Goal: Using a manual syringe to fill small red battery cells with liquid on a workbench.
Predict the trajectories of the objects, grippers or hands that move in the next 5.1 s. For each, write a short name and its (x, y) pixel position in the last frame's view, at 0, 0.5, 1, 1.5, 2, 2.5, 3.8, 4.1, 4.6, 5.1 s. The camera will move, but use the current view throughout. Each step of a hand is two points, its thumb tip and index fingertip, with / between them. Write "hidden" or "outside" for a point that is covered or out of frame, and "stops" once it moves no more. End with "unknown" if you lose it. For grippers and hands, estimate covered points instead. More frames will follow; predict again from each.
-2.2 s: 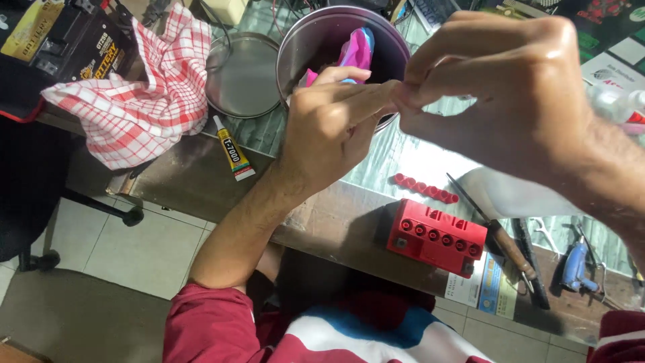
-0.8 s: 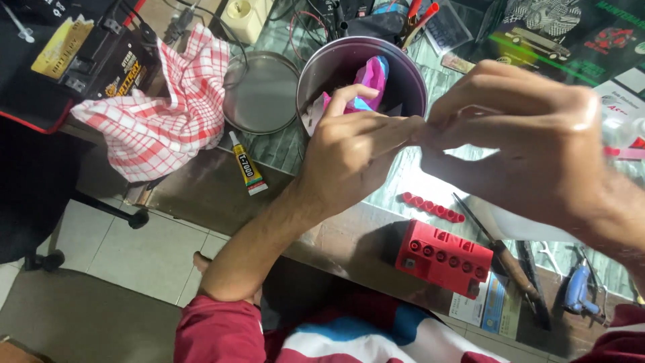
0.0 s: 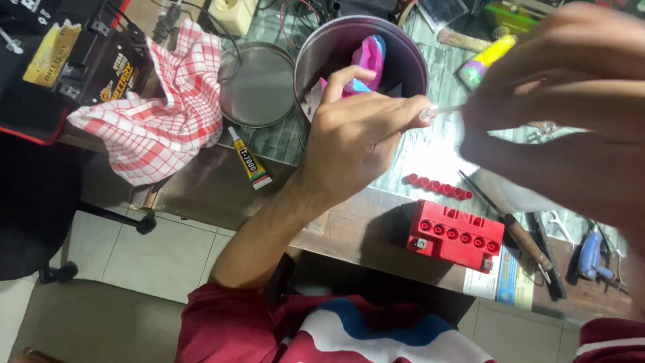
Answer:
clear plastic syringe: (433, 112) (421, 115) (438, 117) (522, 127) hidden hidden hidden (518, 244) (532, 254) (532, 250)
left hand: (414, 113)/(427, 111) (412, 121)/(426, 104) (418, 112)/(426, 111) (492, 149)/(516, 129) (546, 267)/(568, 259) (540, 264)/(560, 259) (511, 252)/(522, 238) (506, 252)/(521, 241) (496, 242)/(531, 246) (513, 254)/(534, 243)
right hand: (445, 130)/(476, 127) (406, 123)/(436, 134) (494, 121)/(518, 126) (529, 120)/(539, 120) (552, 252)/(583, 275) (549, 250)/(573, 272) (517, 233)/(545, 261) (513, 246)/(542, 264) (548, 245)/(591, 276) (559, 248)/(574, 253)

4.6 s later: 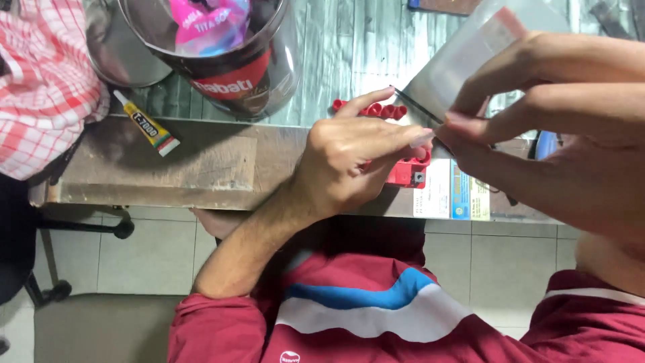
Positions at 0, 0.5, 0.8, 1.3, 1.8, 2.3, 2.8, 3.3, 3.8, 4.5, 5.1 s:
clear plastic syringe: (423, 139) (421, 133) (428, 136) (439, 135) (428, 131) (420, 133) (437, 129) (430, 133) (438, 128) (434, 131) (430, 133)
left hand: (399, 140)/(427, 131) (413, 147)/(430, 127) (405, 140)/(435, 129) (414, 144)/(437, 129) (414, 150)/(430, 127) (405, 150)/(421, 126) (405, 151)/(421, 126) (415, 168)/(423, 128) (411, 153)/(423, 124) (411, 158)/(418, 126) (407, 149)/(420, 124)
right hand: (425, 118)/(477, 142) (437, 118)/(455, 119) (456, 106)/(509, 117) (463, 127)/(550, 64) (449, 120)/(508, 110) (437, 112)/(454, 90) (467, 108)/(604, 5) (450, 122)/(564, 53) (459, 120)/(545, 63) (455, 127)/(560, 52) (477, 133)/(528, 80)

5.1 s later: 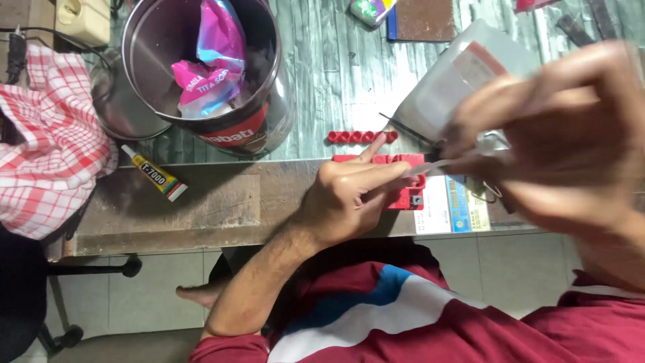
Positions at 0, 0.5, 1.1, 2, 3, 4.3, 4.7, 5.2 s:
clear plastic syringe: (423, 169) (445, 160) (452, 132) (237, 30) (242, 47) (224, 40) (231, 38) (226, 31)
left hand: (404, 181)/(413, 160) (405, 181)/(418, 162) (398, 160)/(404, 135) (229, 55)/(225, 33) (247, 64)/(242, 45) (225, 55)/(230, 42) (212, 45)/(233, 55) (221, 44)/(232, 43)
right hand: (465, 171)/(502, 126) (490, 148)/(513, 120) (523, 62)/(521, 48) outside (231, 23)/(258, 42) (212, 49)/(239, 53) (230, 32)/(253, 34) (244, 32)/(254, 16)

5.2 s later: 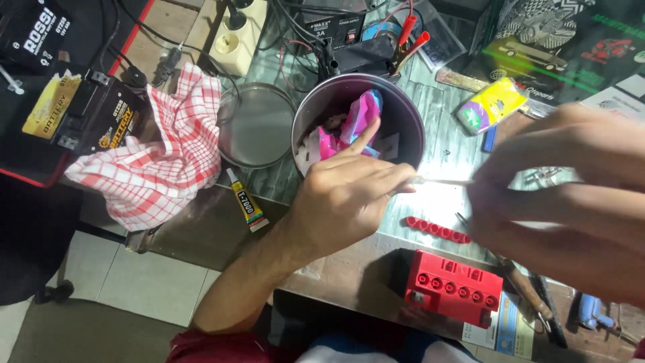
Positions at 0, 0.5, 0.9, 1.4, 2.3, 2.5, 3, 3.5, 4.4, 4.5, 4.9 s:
clear plastic syringe: (427, 182) (424, 173) (426, 175) (426, 182) (426, 184) (422, 183) (425, 186) (422, 193) (437, 189) (440, 187) (422, 191)
left hand: (406, 176)/(415, 179) (406, 176)/(410, 179) (409, 180)/(413, 171) (396, 178)/(414, 177) (405, 187)/(415, 175) (396, 183)/(412, 176) (407, 185)/(416, 178) (404, 188)/(415, 182) (410, 185)/(419, 182) (408, 182)/(419, 179) (410, 191)/(419, 181)
right hand: (461, 206)/(478, 201) (438, 181)/(467, 196) (431, 166)/(462, 191) (423, 186)/(457, 209) (431, 188)/(465, 205) (432, 204)/(456, 211) (433, 204)/(469, 204) (445, 178)/(466, 208) (423, 188)/(467, 209) (422, 187)/(465, 208) (404, 188)/(434, 202)

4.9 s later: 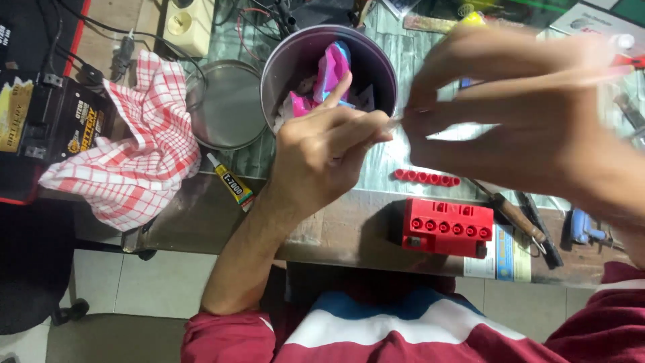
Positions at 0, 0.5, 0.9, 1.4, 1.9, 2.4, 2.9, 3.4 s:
clear plastic syringe: (394, 123) (565, 204) (560, 269) (520, 245) hidden hidden hidden hidden
left hand: (384, 129)/(390, 116) (536, 236)/(529, 215) (526, 291)/(528, 269) (519, 268)/(537, 252) (524, 236)/(504, 243) (547, 218)/(549, 208) (541, 215)/(538, 225) (542, 211)/(536, 231)
right hand: (375, 121)/(405, 130) (547, 245)/(539, 184) (584, 279)/(556, 248) (508, 252)/(496, 225) (488, 231)/(478, 224) (483, 231)/(496, 245) (485, 224)/(501, 249) (488, 230)/(497, 248)

